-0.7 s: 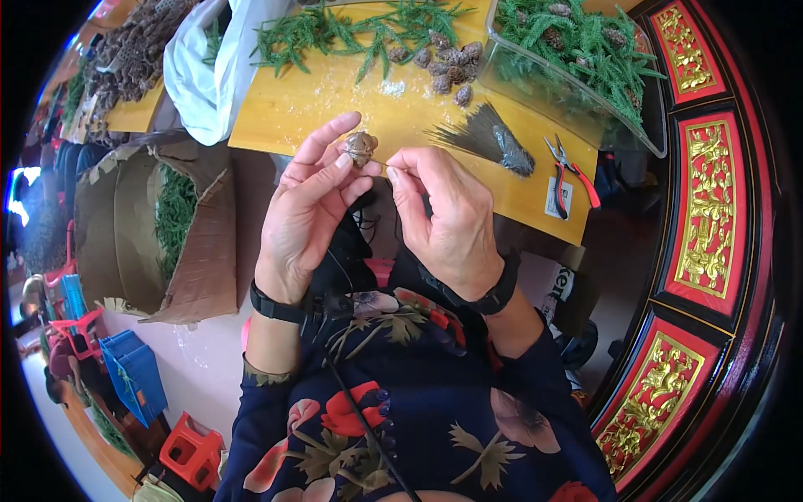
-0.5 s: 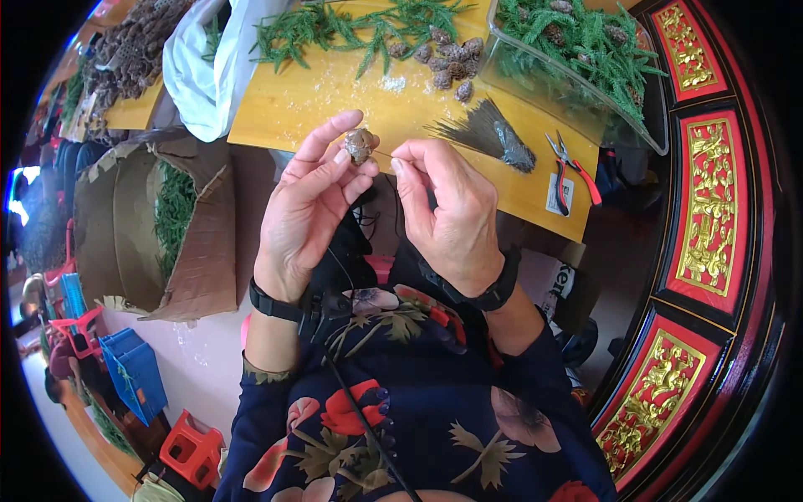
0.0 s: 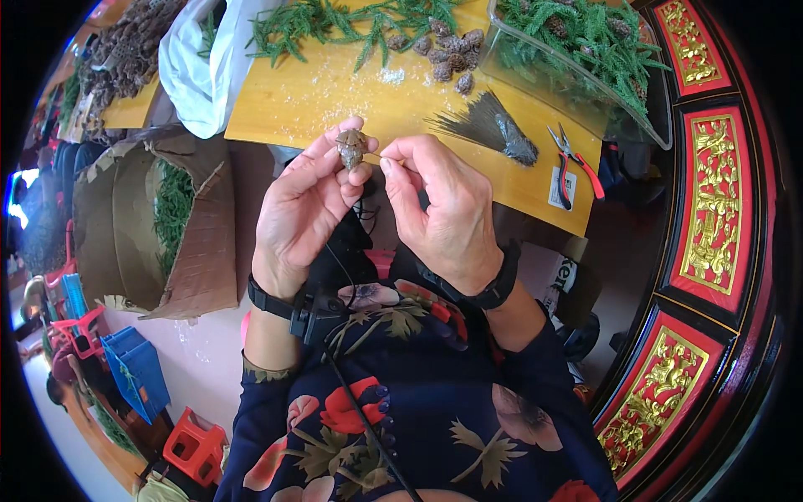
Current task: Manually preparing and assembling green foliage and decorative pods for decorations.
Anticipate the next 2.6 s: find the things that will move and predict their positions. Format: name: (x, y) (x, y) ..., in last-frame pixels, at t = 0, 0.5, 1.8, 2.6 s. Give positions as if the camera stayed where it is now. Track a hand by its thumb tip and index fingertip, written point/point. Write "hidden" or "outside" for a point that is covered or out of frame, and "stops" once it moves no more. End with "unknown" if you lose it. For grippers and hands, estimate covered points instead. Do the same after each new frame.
small brown pine cone pod: (351, 147) (352, 149) (362, 158) (357, 163)
thin wire stem: (380, 152) (377, 156) (379, 159) (373, 167)
left hand: (327, 152)/(357, 119) (327, 149)/(354, 119) (337, 153)/(363, 128) (329, 149)/(356, 137)

